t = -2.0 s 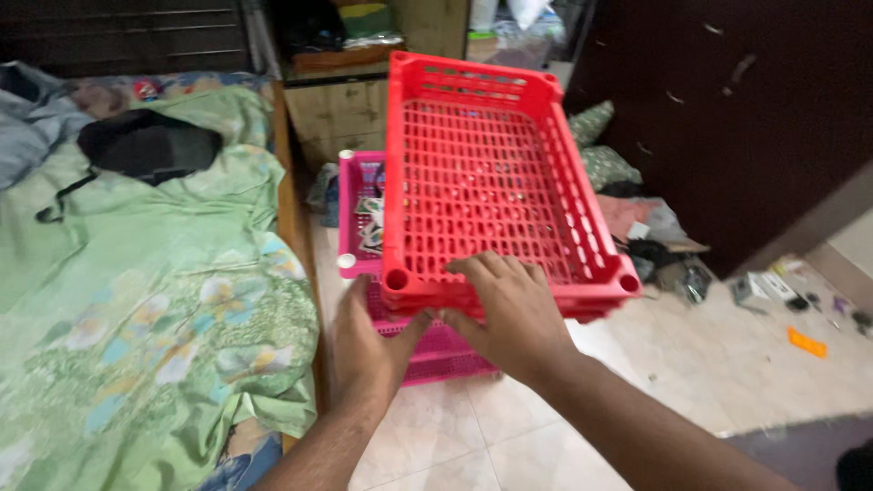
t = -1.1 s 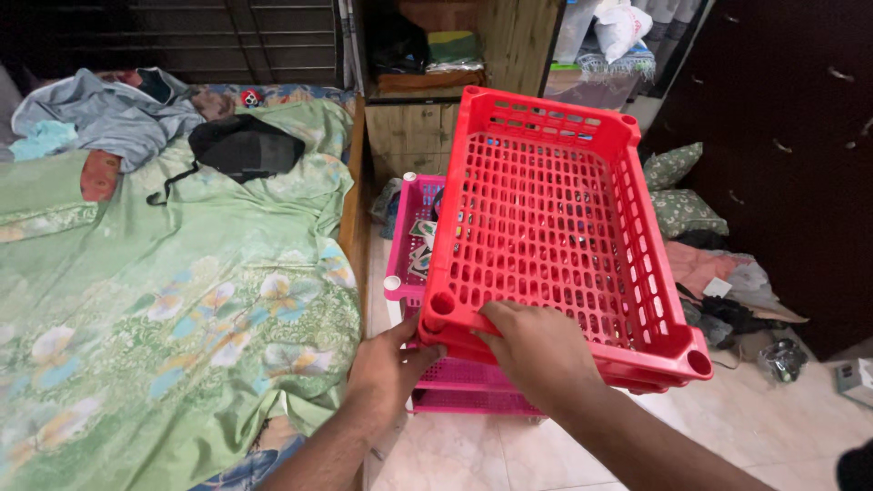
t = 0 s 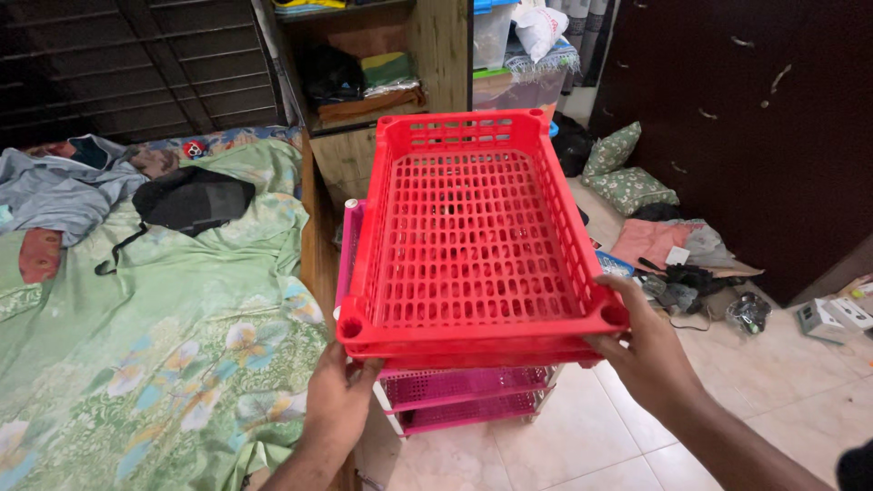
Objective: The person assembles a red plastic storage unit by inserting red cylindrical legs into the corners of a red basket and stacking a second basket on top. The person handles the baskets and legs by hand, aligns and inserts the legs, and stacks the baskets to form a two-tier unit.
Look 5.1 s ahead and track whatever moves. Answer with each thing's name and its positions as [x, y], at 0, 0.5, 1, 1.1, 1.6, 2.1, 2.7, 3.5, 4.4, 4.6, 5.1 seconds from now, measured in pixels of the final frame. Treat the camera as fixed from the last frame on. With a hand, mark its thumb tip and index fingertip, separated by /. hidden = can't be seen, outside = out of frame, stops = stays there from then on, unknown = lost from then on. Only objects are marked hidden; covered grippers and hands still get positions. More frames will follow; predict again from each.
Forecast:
red perforated plastic basket: [472, 232] [428, 208] [430, 214] [427, 210] [422, 217] [427, 242] [426, 265] [408, 229] [411, 203] [407, 205] [449, 225]
nested stack of red plastic baskets: [472, 259] [431, 248] [430, 242] [427, 243] [422, 251] [427, 278] hidden hidden [432, 244] [449, 226] hidden
left hand: [377, 355]/[363, 329] [313, 309]/[305, 294] [325, 309]/[295, 278] [323, 302]/[293, 280] [308, 283]/[280, 278] [302, 332]/[290, 314] [278, 336]/[253, 272] [523, 188]/[507, 174] [511, 165]/[496, 159] [518, 157]/[509, 150] [470, 138]/[456, 121]
right hand: [589, 328]/[601, 282] [505, 299]/[541, 263] [495, 314]/[539, 261] [493, 309]/[542, 264] [529, 301]/[539, 275] [518, 190]/[538, 189] [533, 160]/[544, 154] [523, 165]/[520, 145] [512, 156]/[520, 148] [524, 136]/[501, 163] [517, 156]/[521, 159]

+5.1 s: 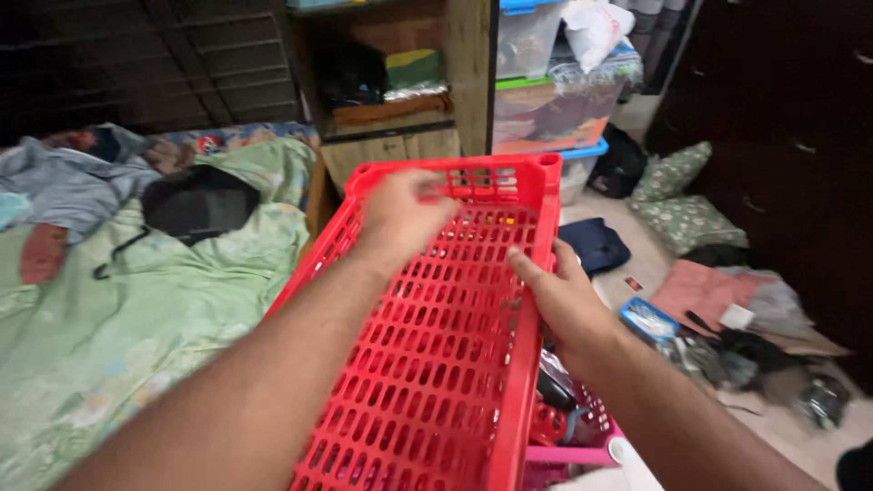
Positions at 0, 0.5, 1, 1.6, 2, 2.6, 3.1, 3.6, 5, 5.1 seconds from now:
red perforated plastic basket: [416, 334] [420, 344] [427, 343] [513, 346] outside hidden hidden hidden hidden hidden
left hand: [456, 207]/[440, 179] [361, 247]/[349, 243] [359, 233]/[354, 225] [448, 231]/[442, 230] [657, 296]/[639, 271] unknown
right hand: [514, 246]/[523, 240] [535, 279]/[548, 254] [549, 306]/[568, 255] [753, 340]/[781, 309] outside unknown

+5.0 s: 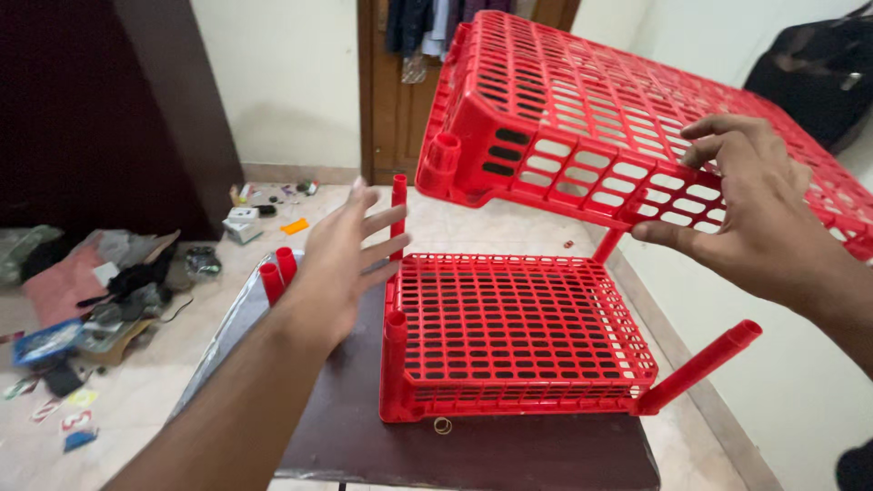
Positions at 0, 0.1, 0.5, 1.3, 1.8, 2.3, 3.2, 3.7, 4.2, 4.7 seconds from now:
red perforated plastic basket: [634, 136] [624, 139] [555, 186] [568, 214] [566, 216] [570, 222] [574, 221] [575, 221] [582, 227] [527, 219]
left hand: [356, 185]/[374, 196] [328, 221]/[345, 220] [373, 334]/[365, 301] [385, 315]/[400, 301] [384, 321]/[400, 313] [388, 326]/[401, 316] [397, 282]/[433, 302] [395, 291]/[435, 310] [391, 301]/[429, 319] [520, 397]/[511, 409]
right hand: [642, 245]/[695, 167] [633, 242]/[680, 166] [570, 283]/[597, 214] [573, 319]/[599, 255] [570, 325]/[592, 262] [571, 327]/[594, 262] [478, 313]/[458, 349] [469, 309]/[448, 320] [487, 320]/[466, 337] [681, 333]/[699, 344]

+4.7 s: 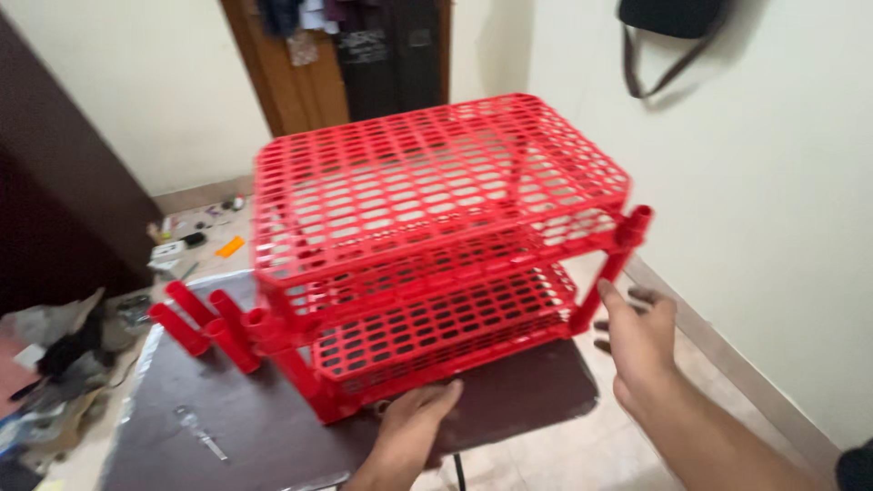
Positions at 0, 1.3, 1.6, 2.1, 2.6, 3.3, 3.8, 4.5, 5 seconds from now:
red perforated plastic basket: [436, 198] [393, 206] [364, 203] [361, 215] [368, 219] [393, 215] [393, 215] [393, 215] [361, 318]
left hand: [458, 383]/[457, 393] [596, 261]/[583, 277] [558, 270]/[549, 282] [564, 290]/[536, 321] [564, 292]/[555, 321] [602, 317]/[572, 357] [664, 232]/[632, 250] [588, 185]/[543, 214] [524, 193]/[517, 224]
right hand: [602, 285]/[624, 289] [639, 232]/[587, 251] [599, 243]/[555, 263] [586, 255]/[543, 290] [590, 260]/[546, 298] [641, 236]/[590, 269] [727, 199]/[684, 227] [551, 131]/[525, 176] [499, 168]/[473, 201]

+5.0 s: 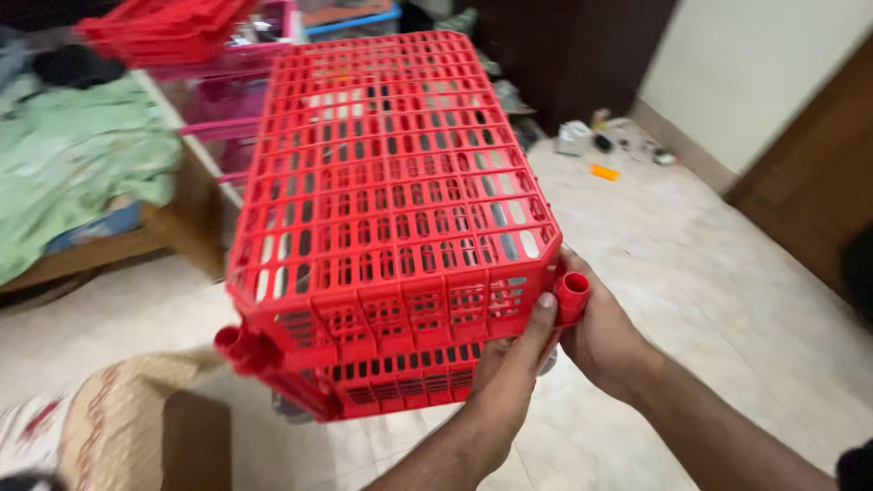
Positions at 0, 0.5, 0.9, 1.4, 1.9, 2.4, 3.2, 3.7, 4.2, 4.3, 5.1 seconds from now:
red perforated plastic basket: [393, 184] [370, 175] [371, 183] [299, 202] [299, 202] [299, 202] [314, 265] [342, 234] [359, 209] stops
left hand: [546, 300]/[553, 337] [546, 296]/[548, 301] [547, 311]/[550, 325] [641, 309]/[604, 312] [648, 169]/[615, 193] [558, 114]/[513, 164] [509, 76]/[475, 104] [524, 81]/[484, 115] [577, 126]/[540, 169] [589, 145]/[551, 185] [589, 378]/[575, 386]
right hand: [569, 253]/[526, 243] [562, 259]/[523, 260] [569, 268]/[536, 276] [665, 226]/[638, 236] [705, 145]/[679, 163] [556, 90]/[535, 108] [503, 98]/[483, 112] [511, 104]/[494, 113] [587, 128]/[573, 134] [599, 141]/[584, 146] [600, 336]/[582, 334]

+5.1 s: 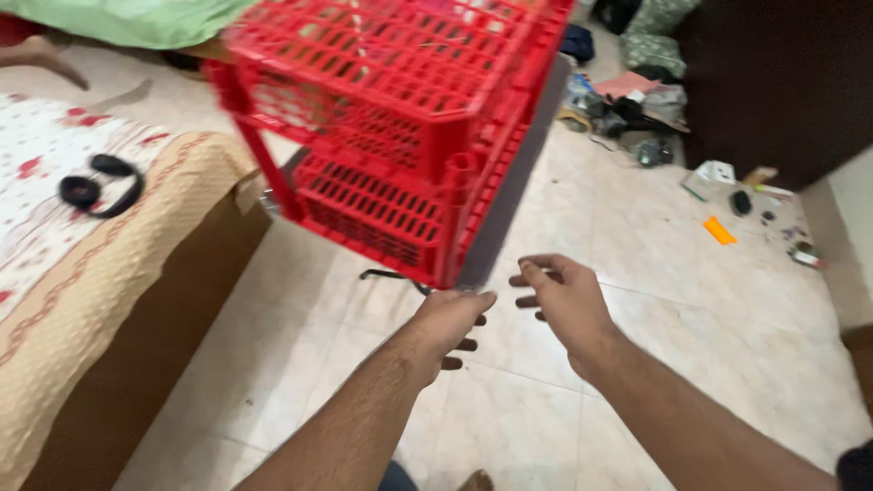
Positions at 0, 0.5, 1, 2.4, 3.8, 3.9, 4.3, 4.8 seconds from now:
left hand: [492, 292]/[487, 308] [309, 274]/[321, 287] [217, 146]/[241, 169] outside outside outside outside outside
right hand: [527, 267]/[519, 266] [371, 262]/[369, 264] [264, 154]/[278, 154] outside outside outside outside outside

